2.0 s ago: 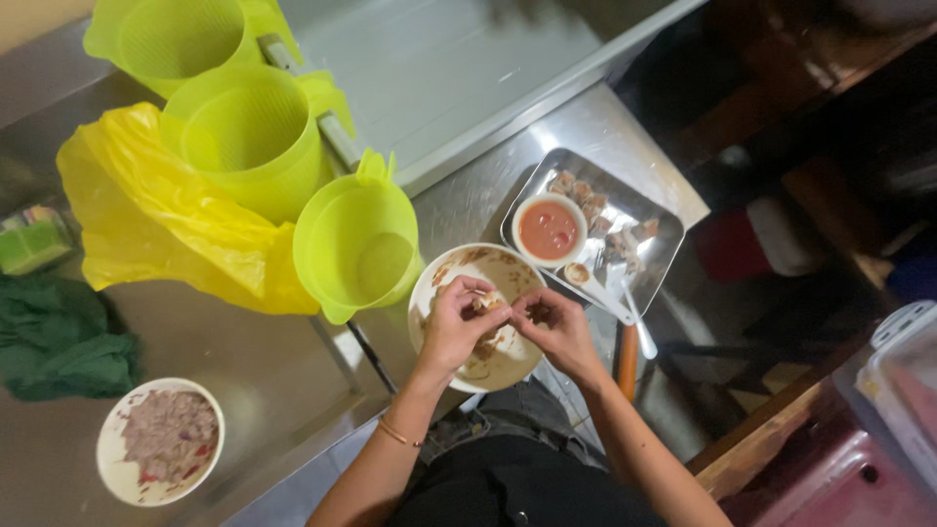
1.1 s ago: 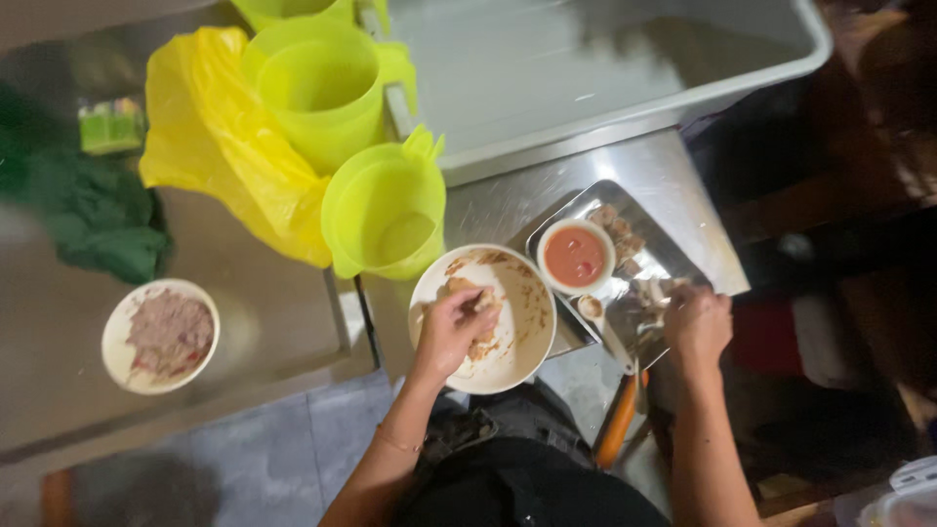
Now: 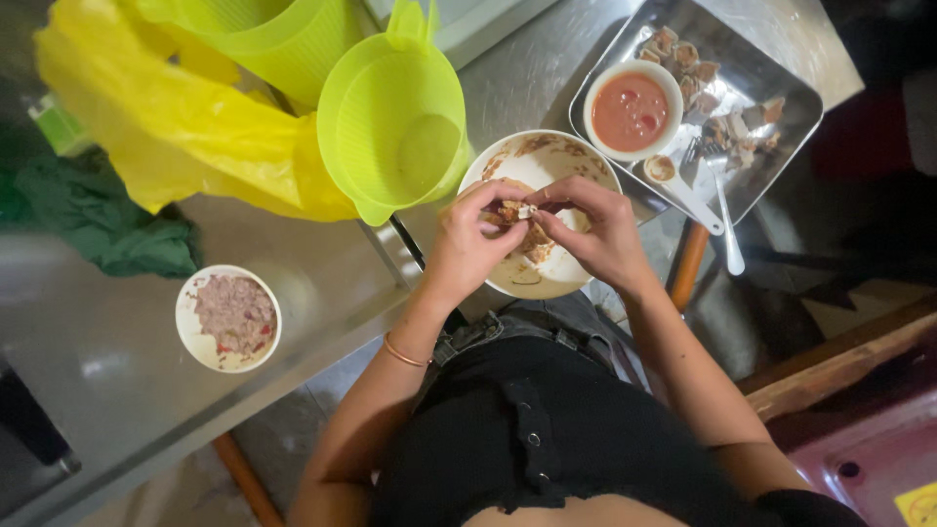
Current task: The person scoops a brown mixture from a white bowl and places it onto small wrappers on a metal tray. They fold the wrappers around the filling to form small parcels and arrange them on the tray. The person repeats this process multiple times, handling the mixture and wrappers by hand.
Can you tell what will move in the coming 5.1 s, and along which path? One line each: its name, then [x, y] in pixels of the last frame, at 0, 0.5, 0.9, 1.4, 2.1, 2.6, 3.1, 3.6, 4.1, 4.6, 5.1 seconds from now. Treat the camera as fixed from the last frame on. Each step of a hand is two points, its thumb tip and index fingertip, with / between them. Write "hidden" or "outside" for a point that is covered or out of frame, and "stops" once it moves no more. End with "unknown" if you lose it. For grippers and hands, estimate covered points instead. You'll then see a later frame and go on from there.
crumbly brown roll piece: [511, 212] [525, 219] [540, 213] [553, 204] [572, 201] [495, 231] [496, 228] [492, 227] [498, 225] [506, 218] [491, 221]
left hand: [526, 223]/[524, 197] [540, 230]/[536, 206] [549, 220]/[548, 196] [568, 211]/[562, 188] [575, 214]/[566, 192] [511, 222]/[509, 213] [508, 229]/[506, 213] [507, 222]/[501, 208] [514, 214]/[508, 200] [523, 203]/[517, 187] [509, 206]/[501, 191]
right hand: [540, 217]/[537, 200] [553, 214]/[549, 208] [559, 216]/[563, 201] [581, 209]/[579, 193] [606, 188]/[601, 184] [742, 156]/[749, 154] [752, 161]/[765, 156] [679, 137]/[703, 111] [662, 137]/[690, 109] [669, 142]/[693, 115] [687, 130]/[702, 92]

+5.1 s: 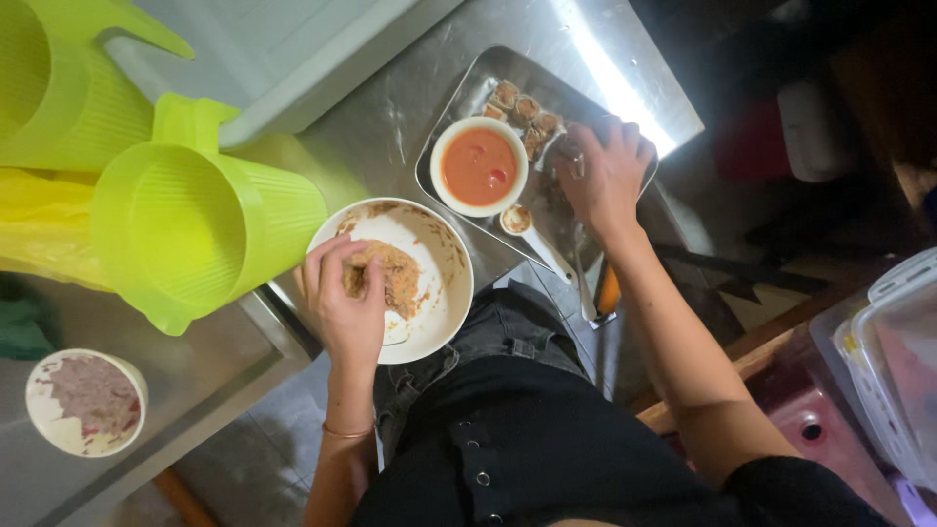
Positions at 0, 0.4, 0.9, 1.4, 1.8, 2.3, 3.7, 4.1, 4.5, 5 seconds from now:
crumbly brown roll piece: [356, 278] [341, 282] [341, 280] [333, 284] [336, 286] [350, 279] [370, 276] [350, 281] [351, 278] [352, 274]
small cut roll with brown filling: hidden hidden hidden hidden [486, 99] [587, 120] [572, 105] stops
left hand: [376, 260]/[363, 249] [358, 263]/[343, 251] [363, 260]/[346, 248] [353, 271]/[335, 260] [358, 267]/[339, 256] [370, 259]/[354, 249] [393, 263]/[380, 251] [372, 271]/[357, 262] [348, 295]/[329, 285] [377, 256]/[361, 244]
right hand: [562, 163]/[568, 128] [531, 135]/[524, 118] [529, 133]/[516, 101] [510, 125]/[483, 112] [502, 113]/[490, 95] [589, 128]/[598, 108] [551, 174]/[553, 144] [537, 149]/[525, 126] [546, 155]/[535, 128] [556, 123]/[555, 101]

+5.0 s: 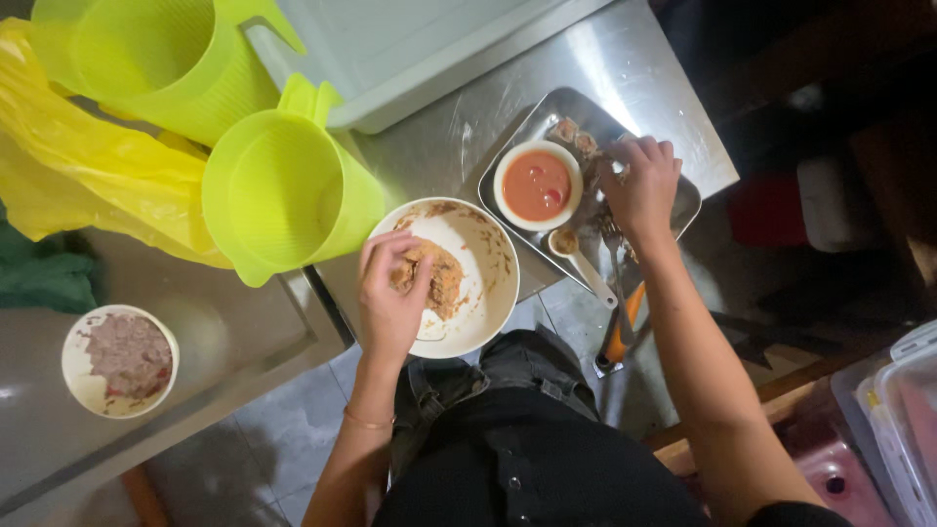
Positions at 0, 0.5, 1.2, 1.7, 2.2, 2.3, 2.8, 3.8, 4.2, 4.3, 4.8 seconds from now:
filled roll piece with pale wrapper: hidden hidden [568, 132] [562, 131] [561, 118] [568, 105] [444, 230] [424, 267] [427, 260] [432, 254] [451, 237]
left hand: [428, 261]/[416, 247] [439, 256]/[427, 239] [434, 259]/[424, 245] [417, 259]/[406, 244] [427, 256]/[415, 243] [431, 254]/[418, 241] [457, 236]/[439, 205] [430, 290]/[416, 246] [438, 283]/[420, 239] [441, 275]/[421, 233] [448, 260]/[425, 223]
right hand: [603, 167]/[605, 147] [614, 192]/[621, 183] [578, 143]/[585, 126] [545, 143]/[560, 119] [553, 124]/[569, 106] [555, 117]/[571, 95] [462, 245]/[454, 207] [438, 287]/[445, 260] [451, 274]/[448, 261] [455, 264]/[456, 253] [492, 220]/[487, 217]

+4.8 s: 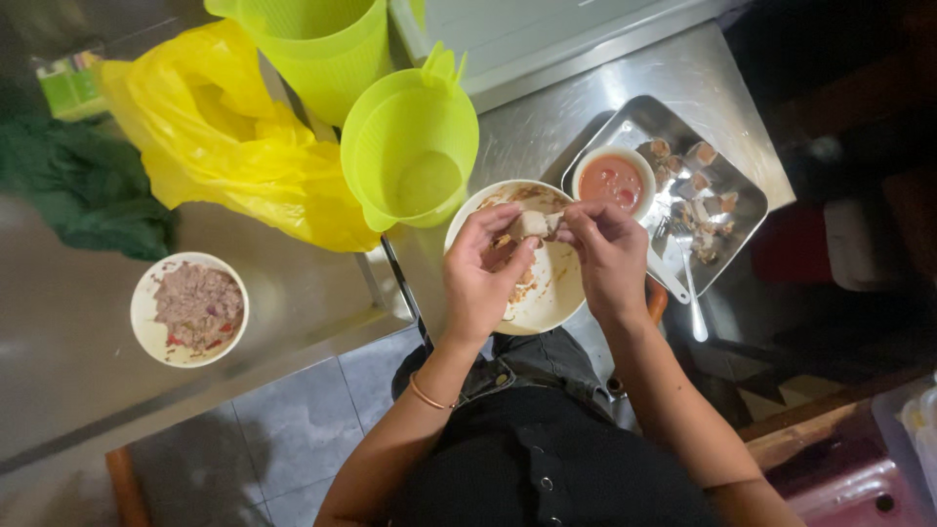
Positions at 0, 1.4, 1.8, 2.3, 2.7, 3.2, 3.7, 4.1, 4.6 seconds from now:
filled roll piece with pale wrapper: [534, 224] [535, 214] [505, 219] [534, 228] [534, 210] [517, 205] [530, 205] [519, 209] [508, 220]
left hand: [534, 243]/[515, 206] [540, 235]/[525, 208] [514, 240]/[502, 207] [521, 241]/[526, 215] [541, 232]/[528, 206] [523, 228]/[511, 196] [539, 220]/[532, 204] [529, 215]/[517, 212] [517, 229]/[508, 211]
right hand: [573, 213]/[566, 210] [561, 217]/[568, 186] [523, 228]/[525, 218] [567, 230]/[561, 227] [556, 222]/[557, 209] [546, 209]/[540, 210] [554, 220]/[549, 219] [543, 222]/[544, 212] [537, 226]/[534, 225]

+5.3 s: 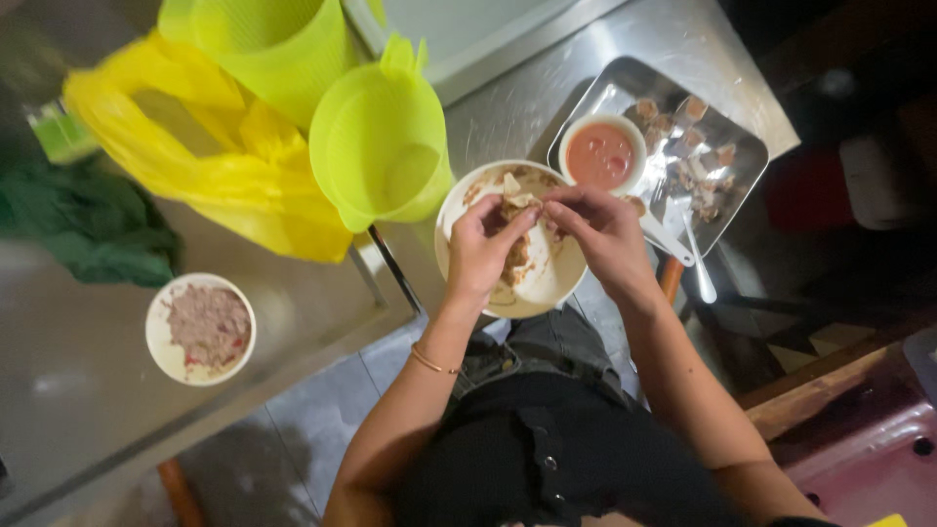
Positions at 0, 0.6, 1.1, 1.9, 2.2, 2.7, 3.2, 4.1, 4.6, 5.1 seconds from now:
filled roll piece with pale wrapper: [518, 201] [511, 212] [521, 206] [526, 191] [523, 197] [542, 201] [538, 204] [515, 212] [510, 220] [512, 212]
left hand: [532, 215]/[527, 208] [529, 217]/[519, 211] [528, 222]/[523, 214] [533, 211]/[514, 174] [533, 208]/[517, 187] [529, 221]/[520, 195] [529, 222]/[525, 207] [523, 224]/[501, 192] stops
right hand: [555, 209]/[547, 203] [540, 208]/[532, 208] [556, 205]/[545, 207] [551, 192]/[543, 193] [547, 190]/[542, 193] [571, 180]/[561, 179] [554, 208]/[566, 191] [532, 224]/[531, 198] [534, 217]/[538, 209] [547, 202]/[543, 202]

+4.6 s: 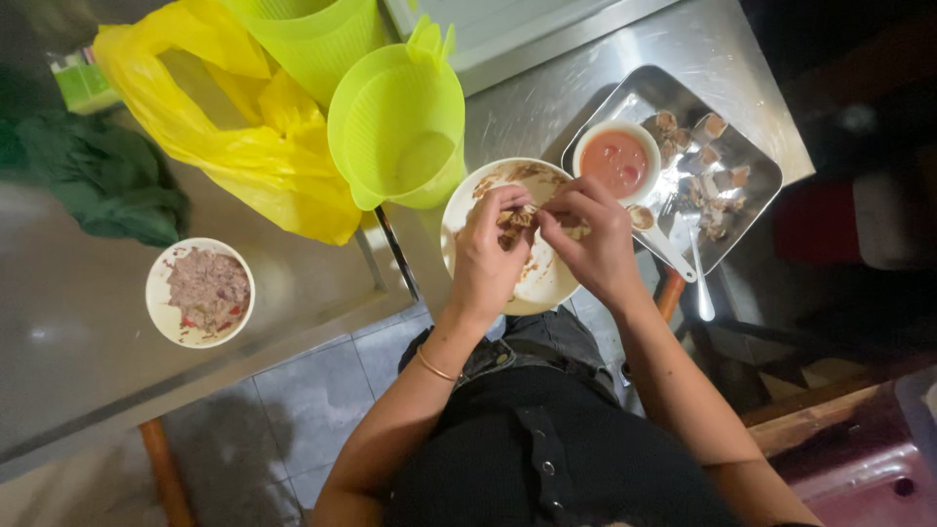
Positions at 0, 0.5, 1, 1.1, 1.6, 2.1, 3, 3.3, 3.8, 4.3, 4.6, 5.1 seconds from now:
filled roll piece with pale wrapper: [520, 218] [523, 210] [526, 208] [521, 204] [507, 203] [516, 207] [515, 211] [536, 211] [507, 206] [511, 219] [546, 203] [509, 211]
left hand: [531, 224]/[522, 188] [543, 224]/[522, 186] [530, 216]/[521, 191] [527, 214]/[518, 190] [523, 216]/[514, 182] [539, 211]/[520, 182] [531, 220]/[523, 193] [533, 214]/[523, 190] [523, 215]/[514, 187] [528, 218]/[522, 197] [535, 202]/[537, 191] [519, 209]/[512, 195]
right hand: [544, 217]/[549, 210] [559, 204]/[555, 204] [555, 201]/[552, 201] [548, 201]/[548, 198] [533, 208]/[537, 194] [543, 203]/[542, 199] [540, 208]/[540, 207] [561, 197]/[554, 199] [533, 216]/[529, 199] [545, 213]/[539, 208] [567, 200]/[558, 198] [543, 205]/[539, 198]

